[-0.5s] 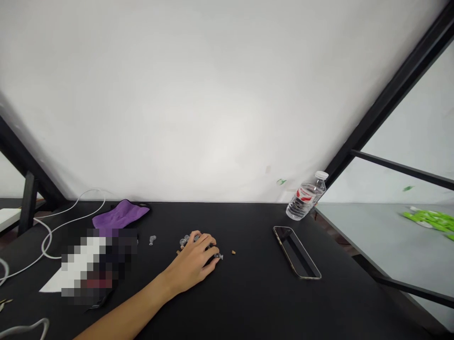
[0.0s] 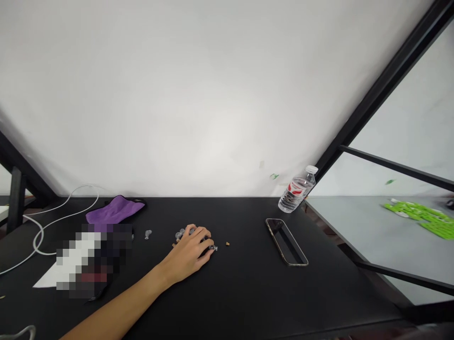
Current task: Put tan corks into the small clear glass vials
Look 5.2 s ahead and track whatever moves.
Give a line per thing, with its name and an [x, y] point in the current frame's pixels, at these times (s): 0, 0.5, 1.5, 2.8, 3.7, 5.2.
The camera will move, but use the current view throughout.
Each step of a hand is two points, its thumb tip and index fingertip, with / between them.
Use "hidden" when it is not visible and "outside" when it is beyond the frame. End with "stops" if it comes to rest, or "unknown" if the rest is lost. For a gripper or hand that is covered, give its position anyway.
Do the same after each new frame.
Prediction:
small tan cork: hidden hidden hidden hidden [223, 234] [229, 246]
left hand: [213, 248]/[216, 247] [211, 246]/[213, 245] [212, 248]/[212, 245] [204, 242]/[208, 244] [210, 244]/[211, 239] [199, 230]/[203, 227]

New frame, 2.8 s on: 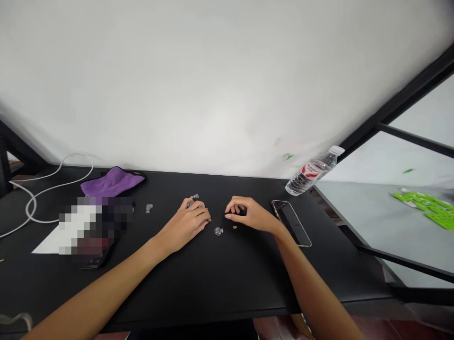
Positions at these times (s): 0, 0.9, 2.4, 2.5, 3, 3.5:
small clear glass vial: hidden hidden [198, 209] [202, 211] [204, 212] [216, 215]
small tan cork: hidden [229, 213] [233, 224] stops
left hand: [208, 220]/[212, 221] [214, 222]/[215, 217] [202, 207]/[207, 204] [207, 210]/[209, 207] [205, 211]/[210, 211] [213, 216]/[220, 215]
right hand: [226, 216]/[227, 214] [228, 206]/[232, 214] [230, 209]/[233, 212] [229, 209]/[232, 213] [223, 209]/[227, 214] [220, 208]/[225, 218]

